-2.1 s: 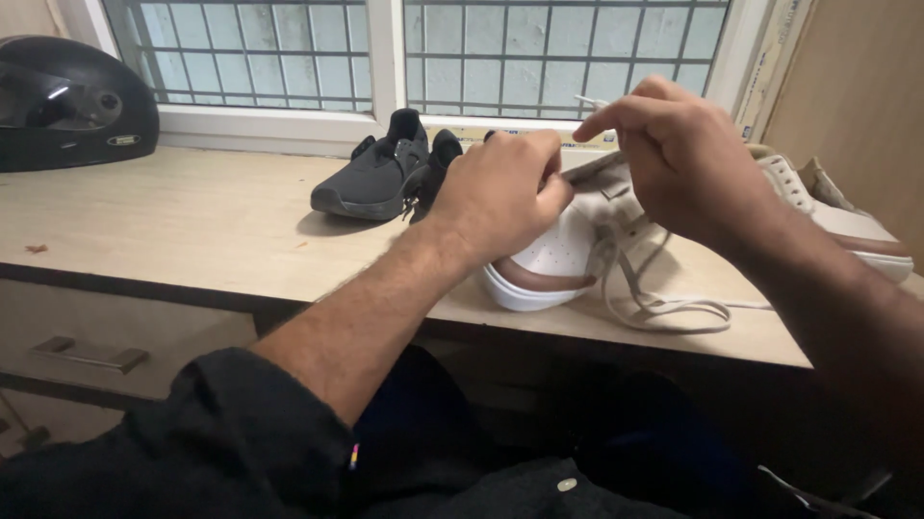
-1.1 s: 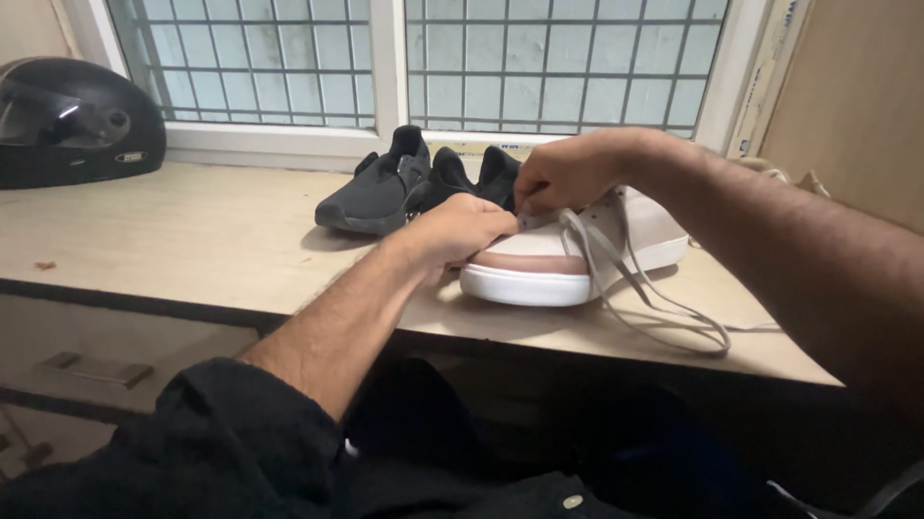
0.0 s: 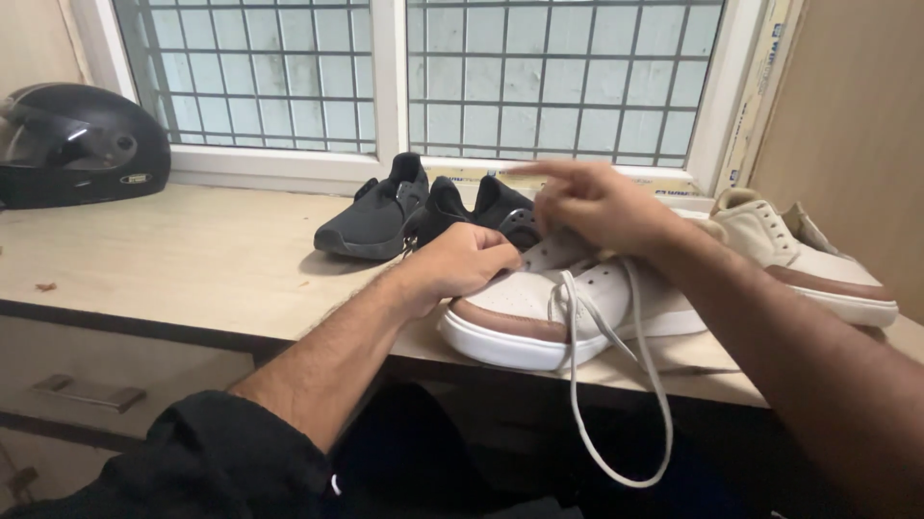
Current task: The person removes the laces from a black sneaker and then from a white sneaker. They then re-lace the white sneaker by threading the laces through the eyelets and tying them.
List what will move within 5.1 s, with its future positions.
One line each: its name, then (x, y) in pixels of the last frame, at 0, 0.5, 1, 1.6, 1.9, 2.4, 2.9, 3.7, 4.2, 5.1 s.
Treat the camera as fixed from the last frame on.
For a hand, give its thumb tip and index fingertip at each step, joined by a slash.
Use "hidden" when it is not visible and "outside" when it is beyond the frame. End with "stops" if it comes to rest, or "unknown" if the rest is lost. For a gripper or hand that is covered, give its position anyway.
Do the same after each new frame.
off-white shoelace: (628, 360) (632, 366) (603, 363) (596, 365) (597, 365) (592, 360) (588, 350) (582, 329) (576, 311) (574, 303)
left hand: (518, 260)/(521, 273) (518, 260)/(522, 273) (516, 260)/(523, 270) (518, 256)/(525, 266) (519, 256)/(525, 267) (513, 244)/(524, 260) (506, 234)/(513, 246) (521, 234)/(520, 249) (482, 181)/(486, 199) (471, 175)/(486, 195)
right hand: (535, 207)/(508, 181) (555, 200)/(541, 224) (541, 271)/(560, 266) (552, 264)/(566, 281) (540, 266)/(557, 282) (527, 272)/(540, 274) (517, 241)/(541, 242) (510, 175)/(509, 199) (510, 224)/(528, 242) (511, 216)/(516, 231)

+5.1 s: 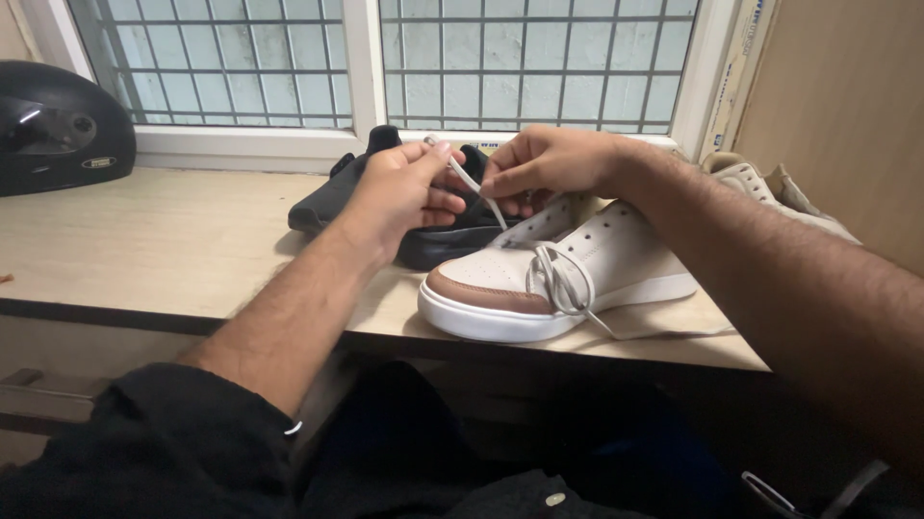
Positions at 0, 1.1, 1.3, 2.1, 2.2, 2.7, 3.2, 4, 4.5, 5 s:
white sneaker with brown toe trim: (559, 271) (559, 271) (559, 271) (559, 271) (559, 271) (562, 274) (532, 215) (526, 218) (522, 236) (537, 215)
off-white shoelace: (556, 274) (543, 260) (536, 255) (536, 256) (538, 258) (556, 266) (553, 220) (555, 225) (573, 231) (596, 175)
left hand: (445, 144)/(463, 165) (462, 152)/(472, 169) (498, 204)/(501, 221) (487, 189)/(490, 201) (497, 198)/(500, 210) (522, 222)/(513, 230) (473, 146)/(485, 162) (531, 146)/(542, 152) (574, 152)/(598, 118) (538, 246)/(547, 187)
right hand: (489, 186)/(495, 202) (491, 186)/(496, 199) (494, 138)/(499, 158) (500, 153)/(499, 146) (535, 149)/(548, 143) (608, 234)/(635, 239) (574, 190)/(574, 150) (567, 240)/(573, 185) (553, 165)/(553, 195) (840, 101)/(852, 126)

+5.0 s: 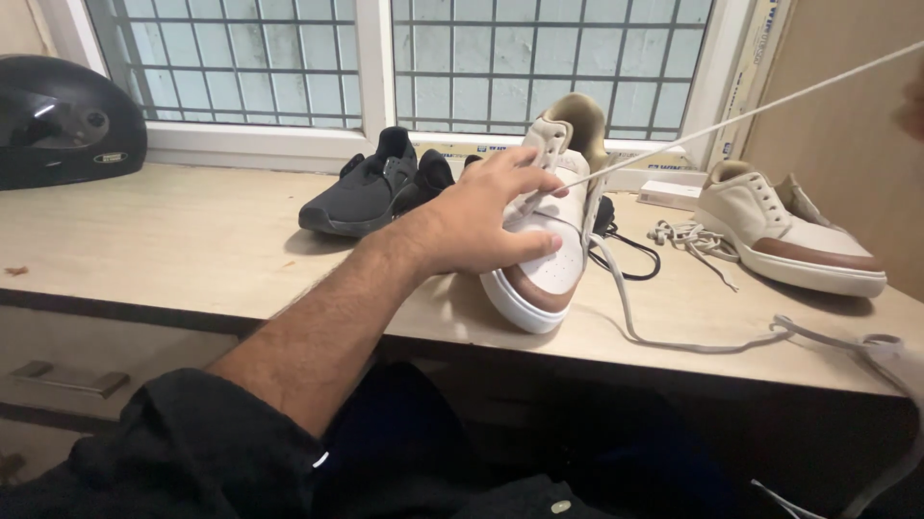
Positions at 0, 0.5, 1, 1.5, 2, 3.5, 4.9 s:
white sneaker with brown toe trim: (549, 219) (550, 218) (548, 220) (544, 215) (518, 204) (467, 160) (485, 199)
off-white shoelace: (606, 180) (607, 255) (627, 215) (614, 257) (601, 274) (650, 217) (608, 292)
left hand: (549, 250)/(558, 192) (545, 249)/(557, 196) (544, 252)/(556, 196) (556, 242)/(541, 199) (525, 227)/(494, 191) (465, 234)/(480, 198) (504, 246)/(498, 212)
right hand: (853, 112)/(864, 137) (678, 194)/(678, 200) (674, 205)/(684, 236) (594, 261)/(602, 221) (537, 243)/(545, 210) (774, 200)/(761, 221) (765, 58)/(720, 94)

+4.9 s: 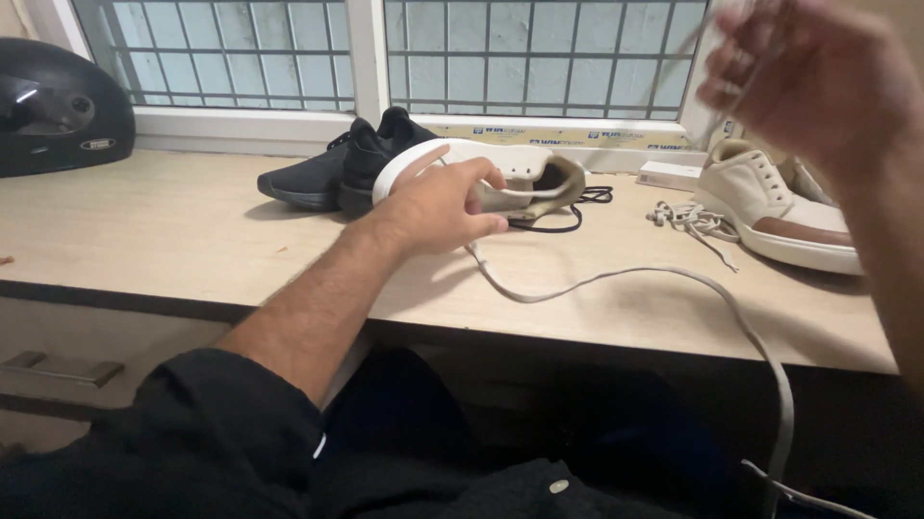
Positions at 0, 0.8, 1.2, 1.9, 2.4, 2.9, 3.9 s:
white sneaker with brown toe trim: (479, 180) (472, 183) (492, 186) (517, 208) (519, 214) (524, 214) (526, 215)
off-white shoelace: (606, 274) (496, 284) (479, 280) (423, 164) (449, 226) (470, 198) (496, 198)
left hand: (500, 229)/(494, 194) (381, 129)/(384, 139) (408, 128)/(426, 182) (337, 108)/(345, 110) (441, 168)/(429, 166) (451, 185)/(451, 207) (494, 161)/(485, 194)
right hand: (771, 25)/(723, 65) (530, 177)/(523, 189) (527, 218)/(524, 211) (545, 190)/(536, 154) (557, 186)/(531, 171) (562, 185)/(539, 174) (539, 185)/(529, 169)

